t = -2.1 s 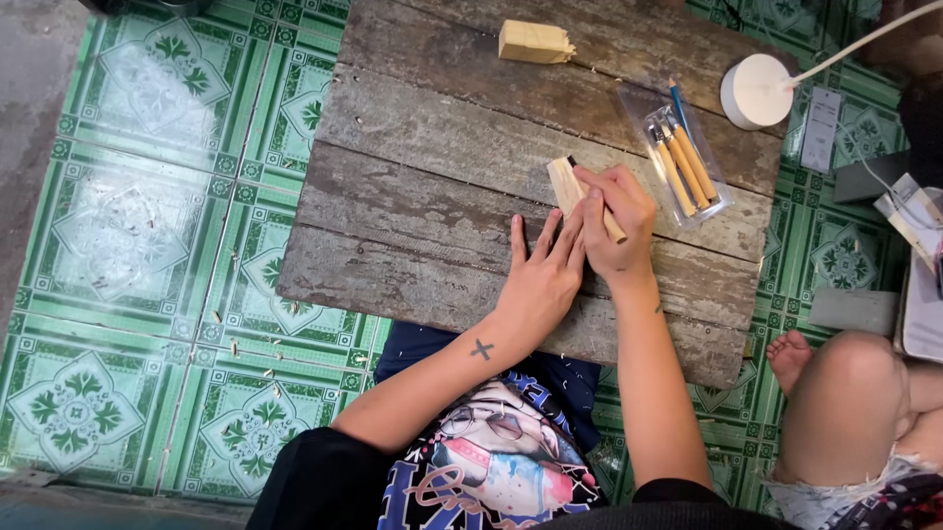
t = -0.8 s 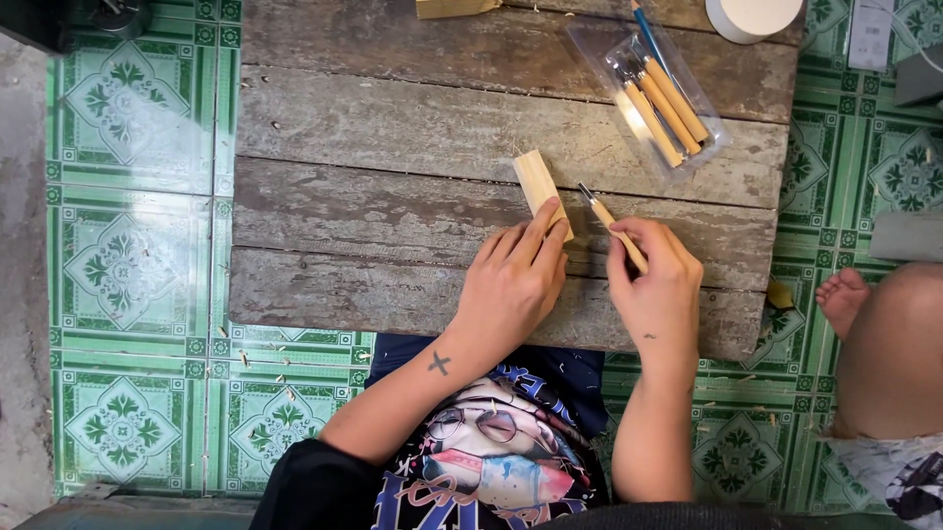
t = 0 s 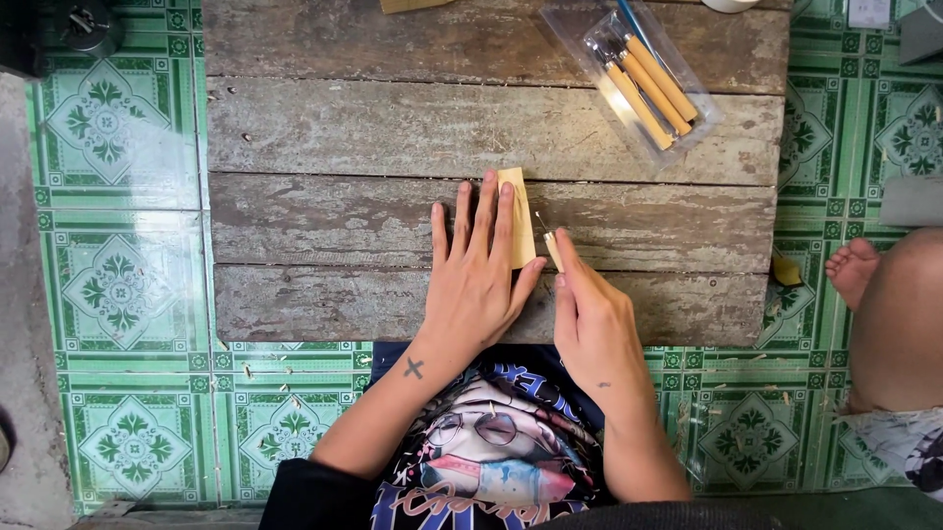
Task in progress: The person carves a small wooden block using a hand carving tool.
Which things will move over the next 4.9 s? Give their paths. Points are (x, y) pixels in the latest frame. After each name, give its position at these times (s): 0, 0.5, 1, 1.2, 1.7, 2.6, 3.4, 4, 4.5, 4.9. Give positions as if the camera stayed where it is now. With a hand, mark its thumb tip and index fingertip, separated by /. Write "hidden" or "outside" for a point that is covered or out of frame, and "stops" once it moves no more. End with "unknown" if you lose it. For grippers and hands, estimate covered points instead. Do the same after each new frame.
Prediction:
wooden-handled carving tool: (554, 250) (546, 252) (546, 253) (545, 251) (536, 243) (542, 248) (538, 221) (546, 249) stops
left hand: (543, 257)/(505, 185) (544, 260)/(505, 186) (543, 259)/(504, 181) (538, 261)/(501, 175) (530, 259)/(501, 180) (536, 261)/(501, 178) (519, 244)/(500, 181) (536, 266)/(499, 176) stops
right hand: (562, 281)/(557, 227) (555, 289)/(548, 236) (553, 289)/(545, 236) (556, 286)/(545, 234) (545, 274)/(538, 227) (552, 275)/(542, 225) (547, 247)/(541, 202) (559, 276)/(548, 230) stops

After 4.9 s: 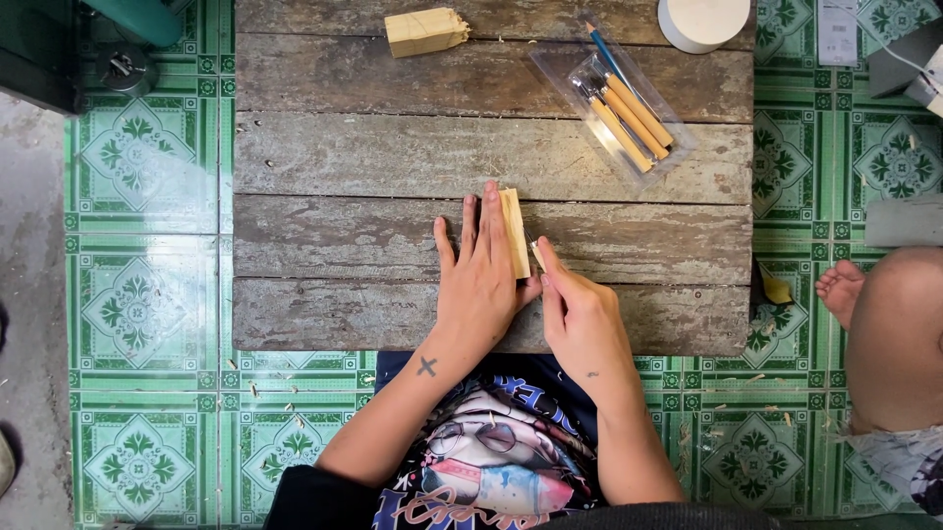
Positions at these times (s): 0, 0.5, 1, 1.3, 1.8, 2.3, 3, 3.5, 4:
wooden-handled carving tool: (539, 258) (533, 252) (528, 242) (525, 231) (541, 240) (536, 237) (538, 211) (543, 233) (543, 240)
left hand: (532, 279)/(492, 194) (531, 277)/(496, 195) (529, 264)/(495, 198) (514, 259)/(493, 196) (527, 282)/(492, 197) stops
right hand: (550, 283)/(539, 240) (541, 281)/(533, 233) (540, 265)/(529, 222) (537, 252)/(529, 211) (554, 264)/(544, 223) (550, 256)/(539, 221) (549, 225)/(538, 195) (558, 254)/(544, 217) (556, 263)/(543, 226)

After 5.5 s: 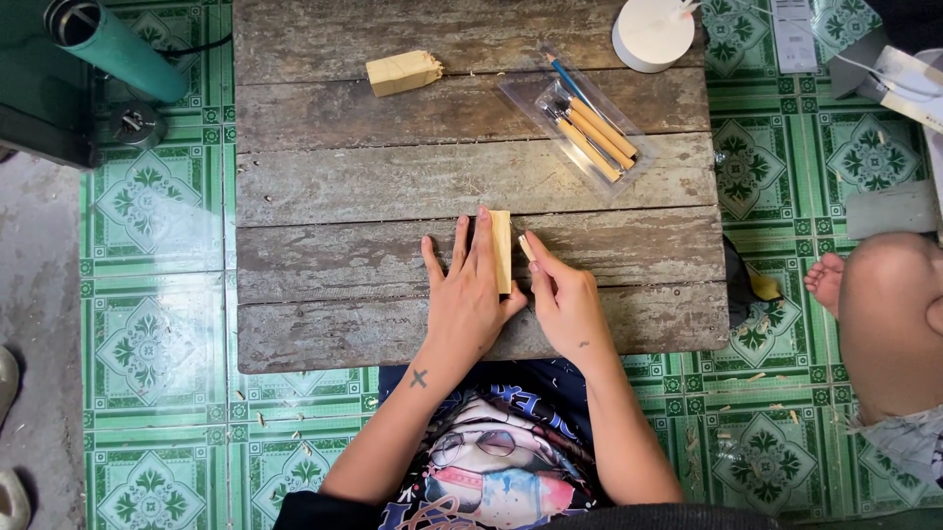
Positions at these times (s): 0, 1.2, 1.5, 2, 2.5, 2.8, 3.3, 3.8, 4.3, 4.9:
small pale wooden block: (501, 250) (500, 249) (499, 247) (504, 253) (490, 237) (476, 231) (473, 229) (493, 241) (507, 245) (506, 244)
wooden-handled carving tool: (528, 250) (521, 240) (519, 239) (527, 225) (558, 254) (549, 253) (545, 255) (567, 257) (567, 254) (538, 262)
left hand: (511, 289)/(484, 211) (514, 291)/(483, 211) (513, 291)/(481, 214) (519, 294)/(488, 217) (485, 277)/(480, 230) (472, 268)/(455, 223) (471, 269)/(455, 231) (489, 278)/(476, 236) (508, 300)/(503, 262) (512, 294)/(517, 272)
right hand: (539, 273)/(526, 237) (529, 256)/(517, 221) (528, 254)/(515, 221) (533, 244)/(523, 210) (560, 279)/(555, 230) (556, 275)/(544, 230) (550, 272)/(534, 233) (576, 276)/(565, 239) (574, 274)/(561, 234) (551, 284)/(540, 247)

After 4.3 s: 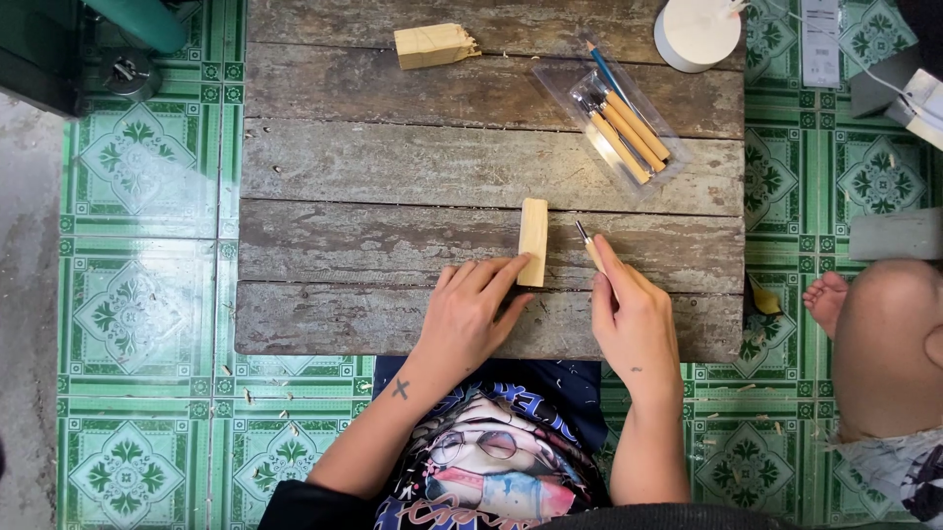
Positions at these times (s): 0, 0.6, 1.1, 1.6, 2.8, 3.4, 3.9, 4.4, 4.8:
wooden-handled carving tool: (595, 256) (566, 262) (557, 260) (549, 245) (553, 241) (546, 229) (543, 227) (543, 226) (540, 217)
left hand: (528, 298)/(528, 259) (535, 293)/(544, 271) (535, 296)/(551, 278) (536, 302)/(555, 281) (539, 294)/(557, 270) (539, 291)/(554, 273) stops
right hand: (601, 277)/(591, 234) (577, 286)/(569, 246) (569, 283)/(552, 246) (563, 278)/(550, 238) (565, 273)/(554, 234) (559, 252)/(549, 219) stops

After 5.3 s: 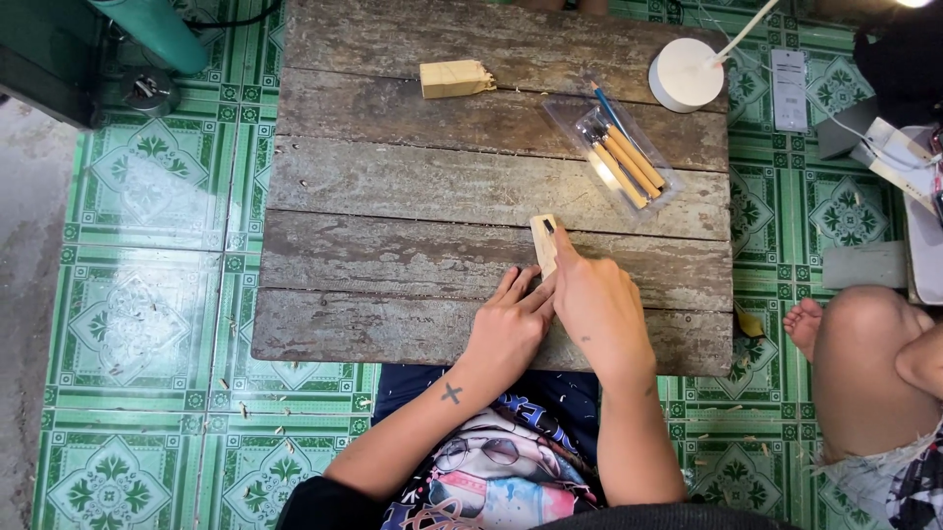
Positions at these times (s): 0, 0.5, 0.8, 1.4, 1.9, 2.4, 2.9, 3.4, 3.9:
small pale wooden block: (545, 246) (548, 247) (546, 246) (542, 247) (543, 246) (567, 256) (535, 198) (505, 142) (499, 144)
wooden-handled carving tool: (553, 234) (558, 249) (553, 241) (549, 229) (550, 233) (579, 219) (578, 115) (588, 115) (544, 151)
left hand: (548, 303)/(560, 290) (547, 303)/(564, 285) (548, 303)/(562, 288) (550, 304)/(558, 293) (550, 306)/(558, 294) (574, 293)/(552, 296) (539, 213)/(527, 187) (528, 154)/(511, 112) (519, 136)/(521, 103)
right hand: (567, 260)/(557, 232) (577, 274)/(562, 243) (571, 262)/(557, 235) (562, 250)/(555, 223) (567, 256)/(555, 232) (592, 245)/(572, 207) (597, 137)/(586, 123) (614, 131)/(593, 123) (550, 171)/(542, 137)

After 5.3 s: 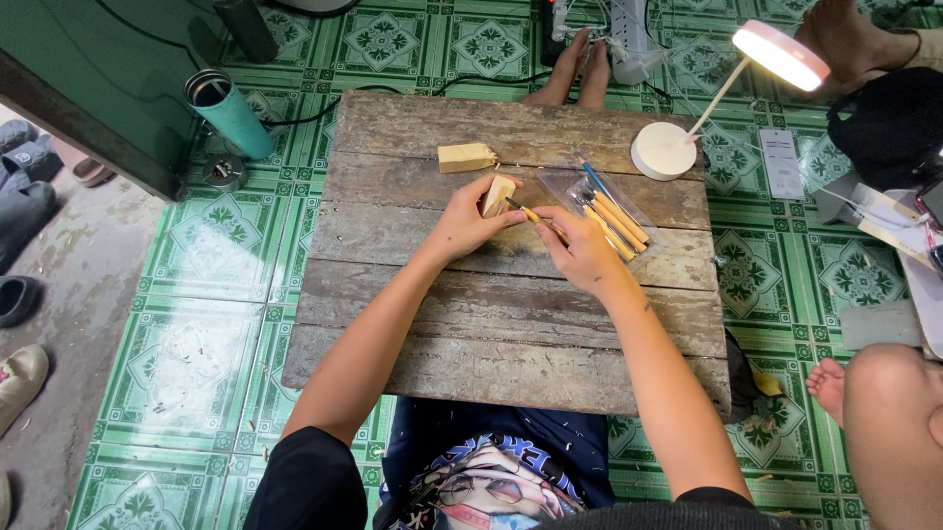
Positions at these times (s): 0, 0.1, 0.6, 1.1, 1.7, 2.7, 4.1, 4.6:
small pale wooden block: (498, 197) (498, 198) (498, 204) (497, 201) (498, 205) (500, 204) (511, 231) (497, 228)
wooden-handled carving tool: (533, 218) (532, 218) (528, 222) (531, 214) (529, 224) (528, 223) (568, 240) (520, 262)
left hand: (527, 220)/(521, 186) (526, 222)/(520, 189) (523, 223)/(494, 220) (531, 215)/(496, 217) (525, 226)/(505, 214) (510, 223)/(506, 208) (530, 238)/(523, 203) (530, 250)/(520, 219)
right hand: (540, 227)/(529, 218) (540, 224)/(528, 221) (532, 232)/(523, 218) (532, 223)/(524, 213) (533, 233)/(519, 224) (527, 226)/(520, 222) (574, 263)/(563, 225) (524, 278)/(522, 250)

